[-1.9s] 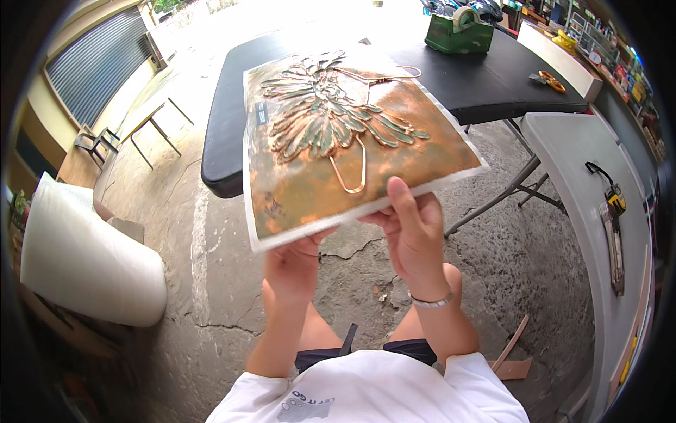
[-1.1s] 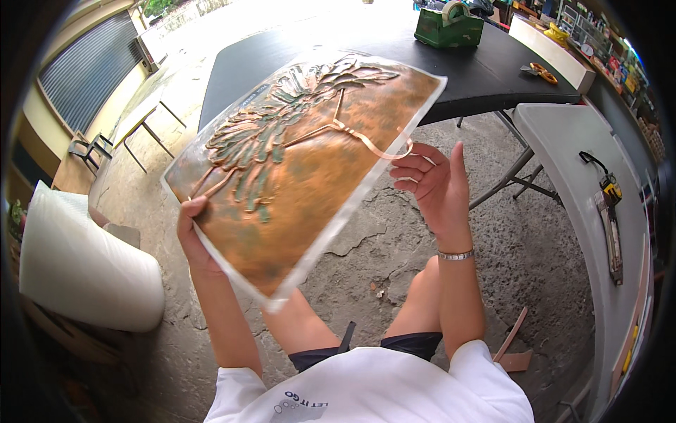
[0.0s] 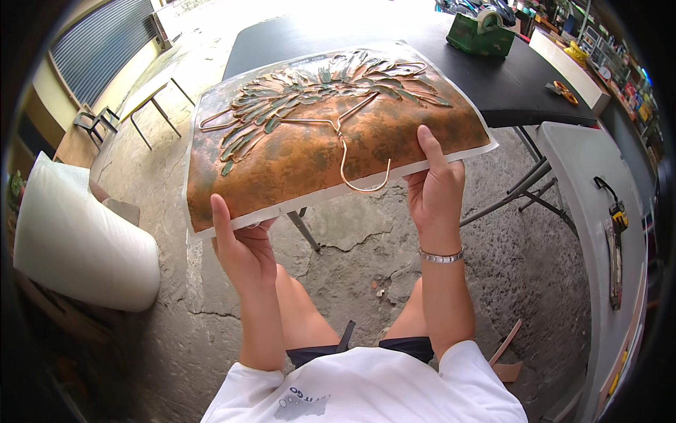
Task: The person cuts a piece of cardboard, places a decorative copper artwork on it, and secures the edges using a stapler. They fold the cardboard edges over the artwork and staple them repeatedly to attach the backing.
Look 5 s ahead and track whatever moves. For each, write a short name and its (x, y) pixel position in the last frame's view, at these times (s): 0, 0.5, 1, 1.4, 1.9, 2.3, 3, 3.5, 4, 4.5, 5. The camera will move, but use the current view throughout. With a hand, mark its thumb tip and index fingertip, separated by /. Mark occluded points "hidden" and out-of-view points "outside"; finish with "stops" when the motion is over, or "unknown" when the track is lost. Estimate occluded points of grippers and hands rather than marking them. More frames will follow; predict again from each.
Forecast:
copper floral artwork with wire hanger: (330, 122) (334, 125) (349, 125) (352, 124) (332, 122) (321, 124) (334, 121) stops
left hand: (207, 210)/(225, 181) (179, 201)/(176, 189) (167, 197)/(172, 192) (168, 191)/(170, 190) (183, 187)/(195, 182) (187, 189)/(198, 185) (303, 215)/(306, 207) (313, 182)/(310, 172) (324, 177)/(319, 168) (332, 174)/(323, 168) (319, 172)/(309, 166)
right hand: (429, 130)/(423, 121) (528, 142)/(508, 134) (489, 120)/(482, 129) (487, 121)/(477, 129) (501, 128)/(488, 126) (503, 130)/(489, 125) (354, 215)/(352, 192) (351, 179)/(347, 184) (351, 175)/(344, 176) (349, 176)/(342, 184) (350, 172)/(339, 166)

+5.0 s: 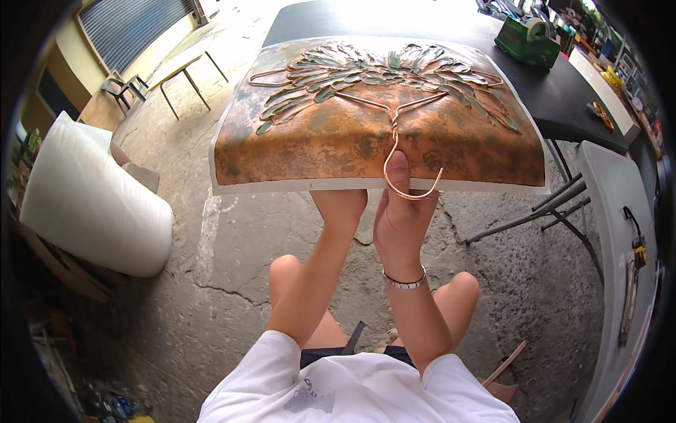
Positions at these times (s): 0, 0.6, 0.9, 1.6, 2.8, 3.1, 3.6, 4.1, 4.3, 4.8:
copper floral artwork with wire hanger: (382, 106) (381, 104) (392, 103) (401, 105) (394, 100) stops
left hand: (360, 156)/(350, 149) (292, 221)/(295, 204) (406, 79)/(409, 65) (392, 91)/(390, 89) (358, 67)/(364, 57) (366, 42)/(367, 42) (395, 41)/(384, 49) unknown
right hand: (399, 159)/(387, 152) (394, 158)/(382, 149) (398, 158)/(380, 163) (392, 168)/(390, 152) (397, 166)/(391, 155) (398, 164)/(398, 149) (399, 173)/(395, 179) (398, 166)/(391, 164) (391, 160)/(381, 175) (393, 156)/(383, 165)

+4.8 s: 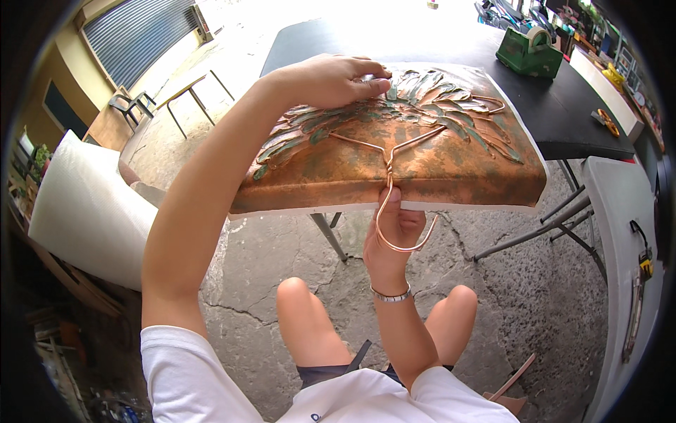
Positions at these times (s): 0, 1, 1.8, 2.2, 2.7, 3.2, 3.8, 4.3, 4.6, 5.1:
copper floral artwork with wire hanger: (389, 129) (379, 141) (381, 143) (381, 144) (382, 142) (385, 140) (383, 140) (396, 79) (391, 12) outside
left hand: (389, 91)/(381, 74) (367, 89)/(381, 84) (387, 160)/(389, 80) (394, 154)/(388, 78) (388, 122)/(387, 83) (373, 111)/(387, 79) (363, 210)/(388, 150) (380, 106)/(391, 70) (374, 13)/(370, 4) outside
right hand: (390, 190)/(381, 200) (378, 254)/(386, 245) (393, 238)/(393, 227) (391, 240)/(398, 224) (394, 238)/(394, 222) (389, 232)/(394, 214) (391, 228)/(389, 209) (402, 148)/(395, 134) (409, 38)/(397, 38) (385, 5)/(379, 14)

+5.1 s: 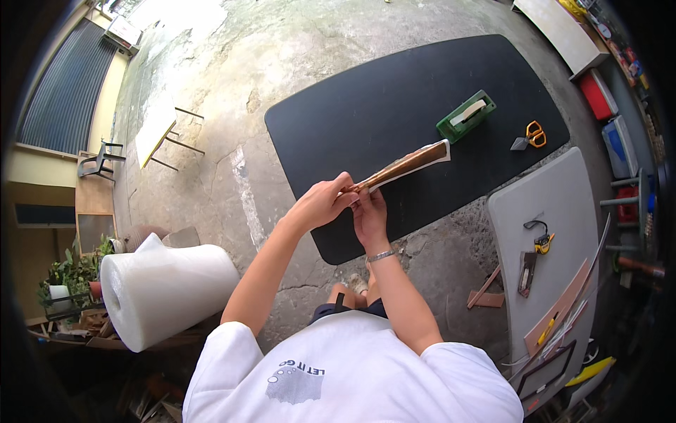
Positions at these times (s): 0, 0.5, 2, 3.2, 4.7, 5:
copper floral artwork with wire hanger: (364, 185) (360, 167) (362, 173) (365, 169) (364, 178) (366, 178)
metal staple gun: (526, 274) (526, 274) (526, 274) (526, 274) (518, 247) (454, 208)
left hand: (357, 196)/(346, 190) (349, 174)/(341, 171) (355, 176)/(360, 164) (347, 179)/(355, 167) (357, 185)/(361, 175) (358, 185)/(362, 175)
right hand: (365, 188)/(360, 181) (356, 172)/(352, 167) (358, 177)/(353, 172) (432, 209)/(429, 214) (508, 260)/(516, 261) (455, 231)/(463, 218)

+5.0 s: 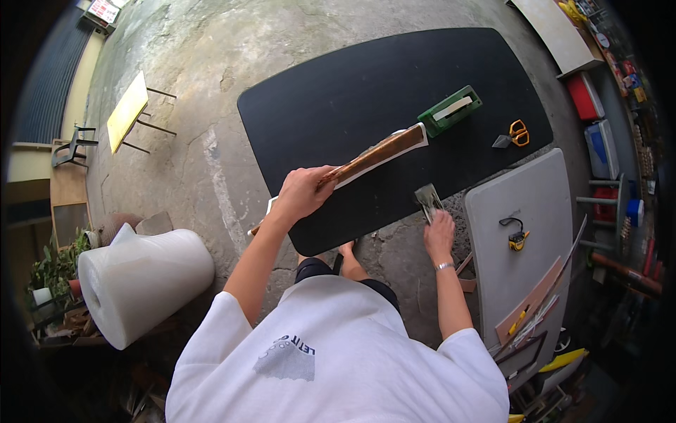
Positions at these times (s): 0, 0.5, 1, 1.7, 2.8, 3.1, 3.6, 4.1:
copper floral artwork with wire hanger: (343, 174) (343, 178) (345, 174) (344, 175) (349, 173) (345, 176) (347, 184) (338, 210)
metal staple gun: (430, 203) (412, 177) (414, 181) (414, 180) (419, 186) stops
left hand: (334, 182)/(339, 171) (335, 184)/(341, 170) (336, 186)/(343, 172) (337, 186)/(343, 173) (335, 186)/(343, 170) (338, 191)/(347, 174) (344, 207)/(354, 188) (339, 250)/(348, 234)
right hand: (429, 224)/(438, 212) (409, 194)/(420, 182) (374, 212)/(380, 203) (405, 198)/(415, 185) (426, 154)/(426, 150) (391, 186)/(384, 183) (458, 161)/(439, 161) (415, 192)/(408, 196)

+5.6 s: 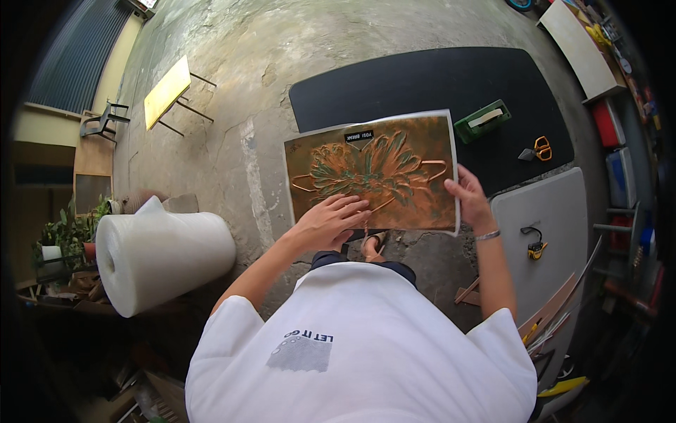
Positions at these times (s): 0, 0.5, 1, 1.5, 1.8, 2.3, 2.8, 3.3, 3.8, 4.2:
copper floral artwork with wire hanger: (375, 174) (380, 162) (363, 170) (361, 175) (349, 181) (368, 185) (365, 186) (363, 187) (364, 184) (358, 183)
left hand: (350, 233)/(370, 210) (397, 225)/(403, 191) (399, 222)/(400, 188) (396, 223)/(399, 189) (397, 227)/(397, 201) (358, 165)/(353, 160) stops
right hand: (447, 180)/(440, 164) (401, 140)/(388, 133) (387, 148)/(372, 145) (389, 157)/(372, 152) (386, 164)/(372, 159) (387, 169)/(373, 162) (388, 171)/(385, 161) (375, 162)/(377, 162) (373, 156)/(377, 155) (371, 160)/(373, 158)

